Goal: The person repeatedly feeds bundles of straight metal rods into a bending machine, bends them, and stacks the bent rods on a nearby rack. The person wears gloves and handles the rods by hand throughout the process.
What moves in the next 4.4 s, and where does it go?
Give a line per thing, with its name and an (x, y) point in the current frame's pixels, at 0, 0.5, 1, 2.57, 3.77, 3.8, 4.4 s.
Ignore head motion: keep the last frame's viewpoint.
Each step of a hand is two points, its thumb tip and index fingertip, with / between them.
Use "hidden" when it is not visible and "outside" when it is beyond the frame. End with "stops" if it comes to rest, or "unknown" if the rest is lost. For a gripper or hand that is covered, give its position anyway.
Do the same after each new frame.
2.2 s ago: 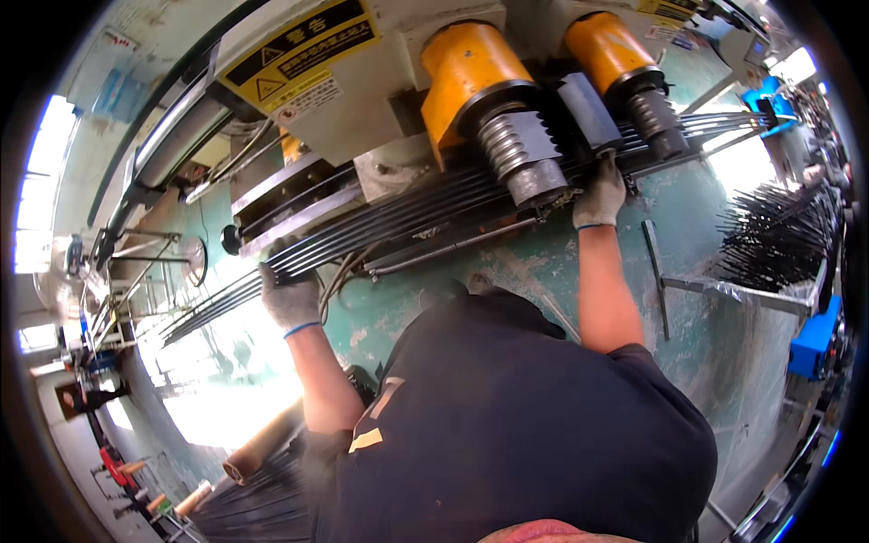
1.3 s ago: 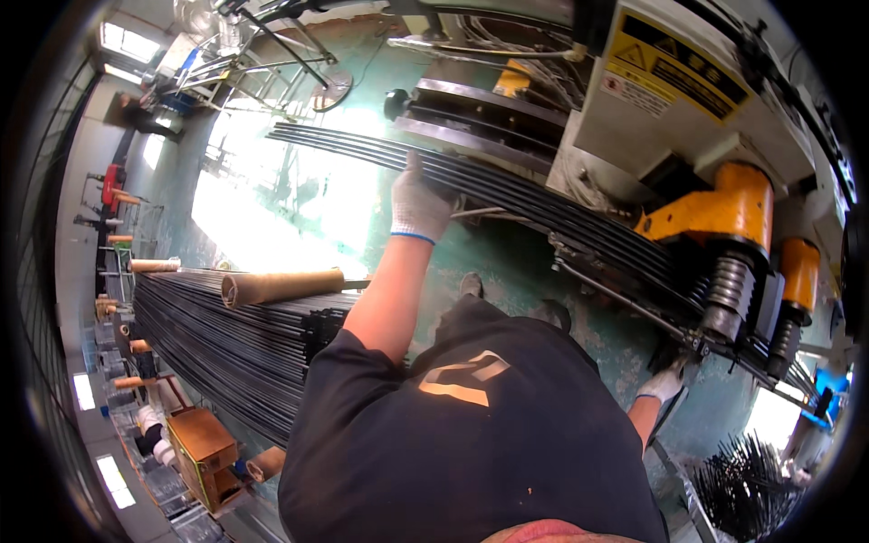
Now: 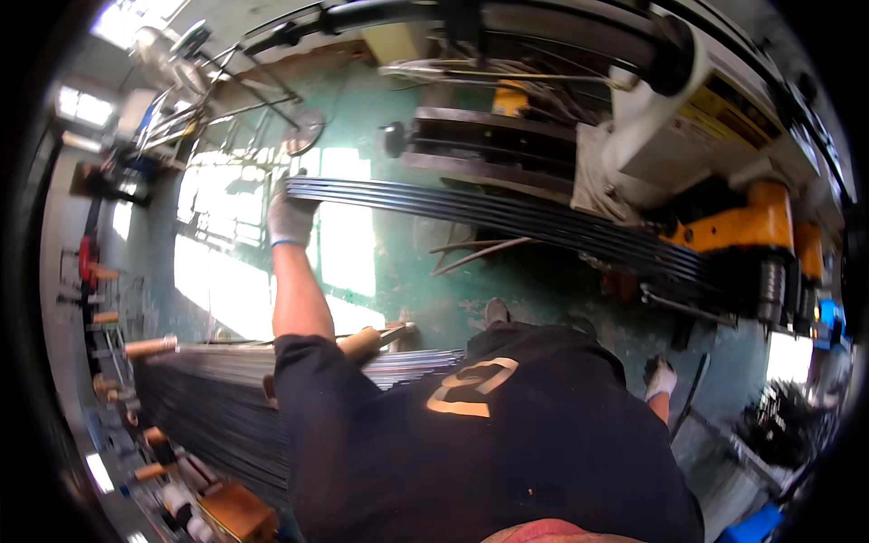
bundle of black metal rods: (570, 227) (624, 246) (641, 283) (747, 287) (801, 237) stops
left hand: (281, 179)/(295, 171) (262, 203)/(283, 189) (478, 277)/(495, 274) (546, 239)/(581, 247) unknown
right hand: (660, 352)/(655, 355) (656, 340)/(651, 343) (657, 344)/(658, 346) (780, 334)/(769, 331) (777, 280)/(779, 272) stops

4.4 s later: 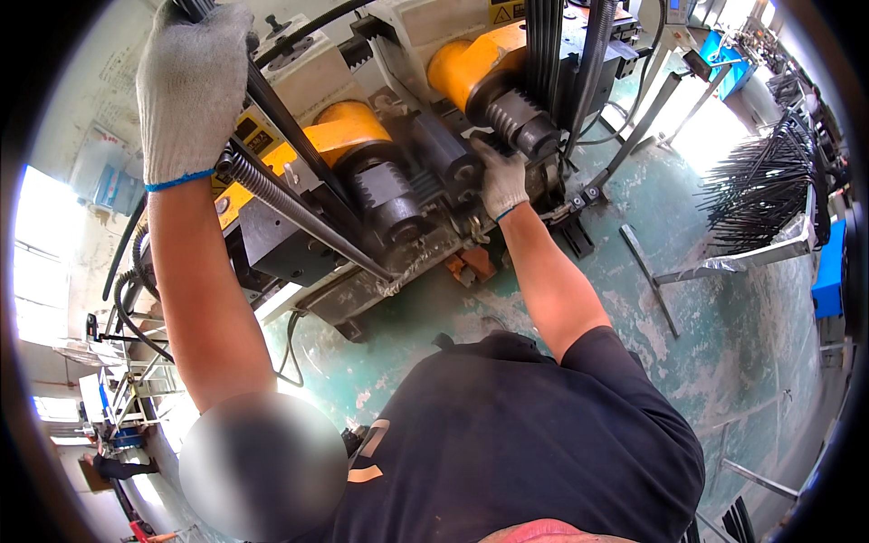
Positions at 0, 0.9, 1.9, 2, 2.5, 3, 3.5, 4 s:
bundle of black metal rods: (310, 156) (303, 159) (428, 191) (431, 188) (429, 193) (485, 346) outside outside
left hand: (240, 9)/(229, 26) (226, 22)/(216, 34) (204, 116)/(223, 88) (200, 123)/(220, 97) (256, 66)/(238, 51) (308, 542)/(281, 538) outside outside
right hand: (474, 146)/(481, 137) (475, 147)/(477, 140) (472, 164)/(472, 155) (472, 165)/(472, 155) (470, 164)/(468, 153) (520, 233)/(510, 209) (385, 433)/(370, 426) outside

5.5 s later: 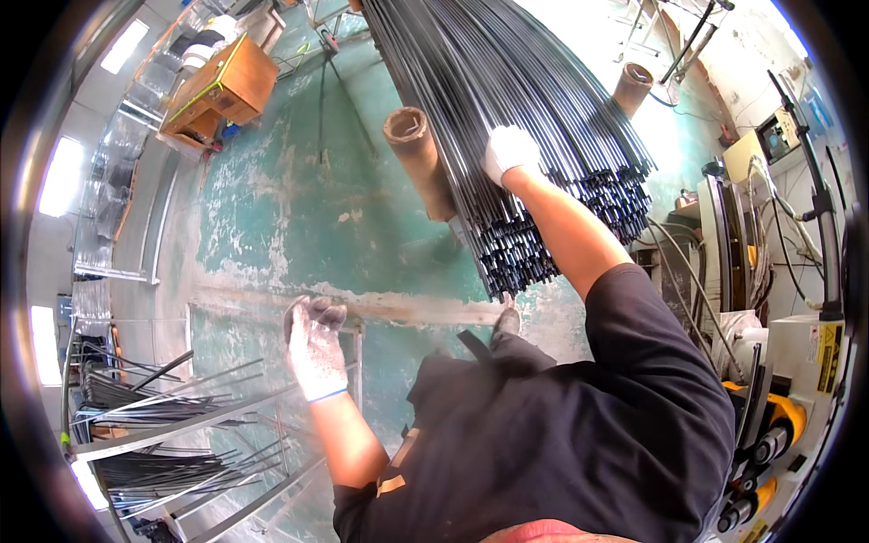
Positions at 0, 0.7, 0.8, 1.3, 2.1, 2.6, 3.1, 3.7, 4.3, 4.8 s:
bundle of black metal rods: hidden (507, 131) (510, 133) (536, 188) (650, 362) (727, 400) (741, 412) (749, 389) stops
left hand: (295, 313)/(306, 304) (365, 250)/(367, 247) (370, 249)/(372, 247) (485, 193)/(492, 198) (665, 175)/(668, 177) (780, 274)/(782, 274) (769, 240)/(766, 250) (775, 303)/(772, 316) (772, 291)/(771, 302) (770, 271)/(769, 283)
right hand: (494, 147)/(503, 143) (506, 139)/(514, 143) (506, 139)/(508, 142) (567, 275)/(582, 284) (632, 515)/(632, 518) (683, 478)/(686, 475) (708, 505)/(705, 497) (719, 474)/(719, 475) (722, 477)/(725, 473) (722, 481)/(720, 480)

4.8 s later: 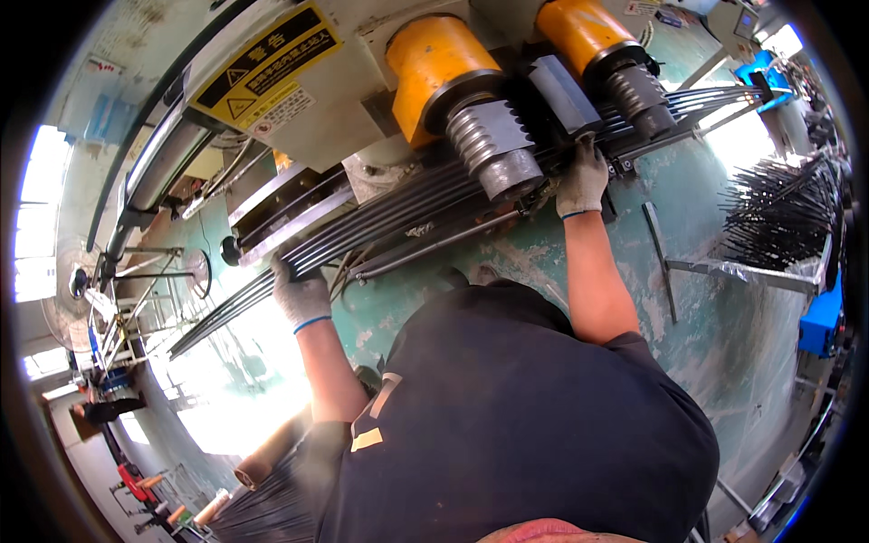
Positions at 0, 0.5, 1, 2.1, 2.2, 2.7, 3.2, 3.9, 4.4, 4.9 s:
bundle of black metal rods: (428, 198) (417, 202) (355, 226) (321, 255) (323, 257) (410, 228) (451, 251) (423, 186) (424, 189) (421, 177)
left hand: (271, 261)/(282, 246) (259, 296)/(272, 268) (189, 358)/(196, 336) (174, 354)/(174, 342) (173, 359)/(174, 345) (186, 373)/(198, 359) (339, 325)/(341, 313) (314, 288)/(328, 276) (231, 296)/(250, 259) (132, 286)/(148, 266)
right hand: (577, 136)/(574, 129) (578, 173)/(591, 152) (576, 201)/(593, 198) (532, 249)/(526, 260) (528, 249)/(523, 260) (510, 244)/(512, 251) (551, 224)/(556, 227) (569, 262)/(569, 267) (599, 144)/(591, 134) (585, 115)/(580, 105)

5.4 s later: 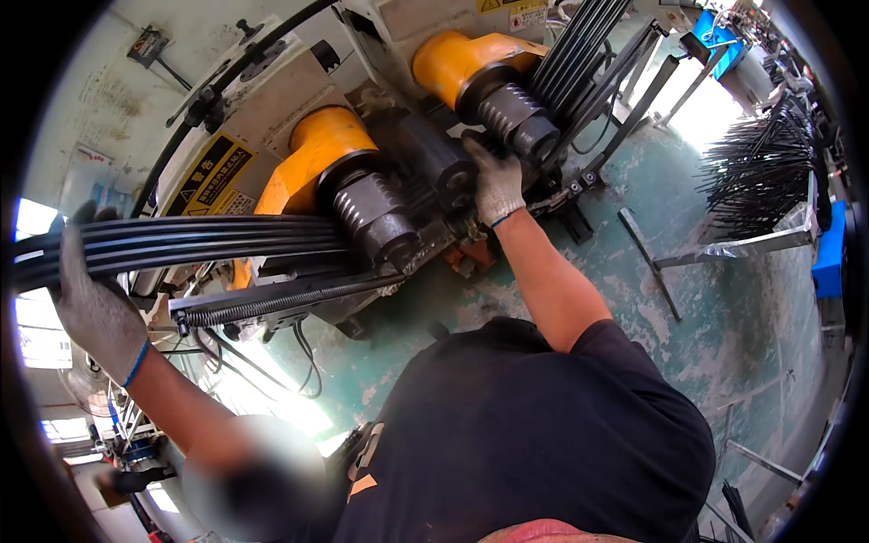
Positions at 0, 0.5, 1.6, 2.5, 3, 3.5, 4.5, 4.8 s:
bundle of black metal rods: (299, 235) (287, 175) (289, 182) (424, 205) (417, 197) (418, 198) (515, 468) outside
left hand: (76, 226)/(83, 207) (184, 42)/(180, 56) (186, 45)/(175, 55) (129, 129)/(145, 101) (123, 145)/(129, 116) (175, 69)/(167, 60) outside outside
right hand: (471, 147)/(473, 135) (470, 145)/(476, 134) (470, 143)/(476, 135) (471, 161)/(467, 152) (472, 166)/(470, 155) (471, 176)/(462, 157) (435, 344)/(420, 338) outside/(440, 542)

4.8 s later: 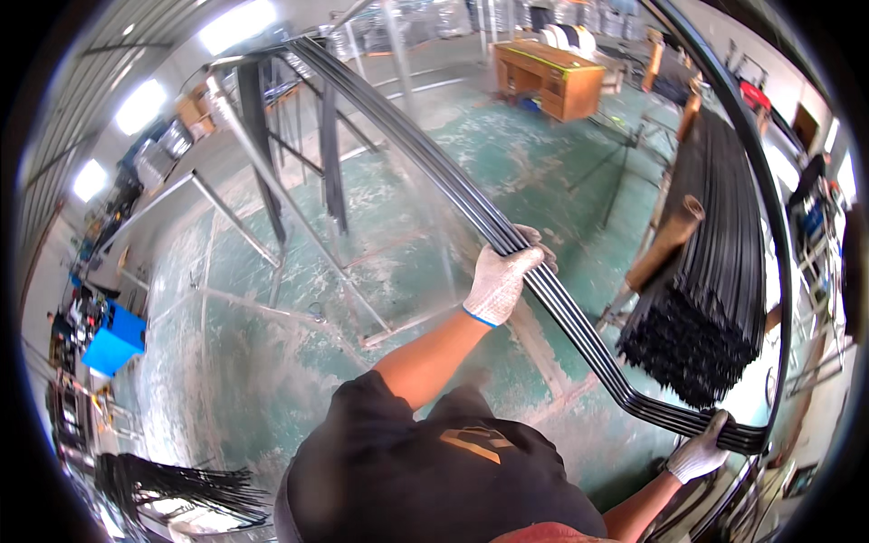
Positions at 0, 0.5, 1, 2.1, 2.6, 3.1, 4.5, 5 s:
bundle of black metal rods: (672, 417) (528, 130) hidden hidden hidden hidden hidden hidden
bundle of black metal rods: hidden hidden hidden hidden (707, 262) (709, 273) (709, 526) outside
left hand: (541, 253)/(539, 236) (344, 140)/(349, 139) (291, 152)/(306, 147) (614, 255)/(614, 255) (665, 250)/(665, 252) (713, 261)/(712, 270) (802, 413)/(801, 422) (778, 474)/(770, 483)
right hand: (725, 414)/(723, 416) (546, 34)/(565, 35) (385, 158)/(383, 127) (689, 262)/(691, 270) (704, 260)/(698, 270) (681, 374)/(681, 397) outside outside

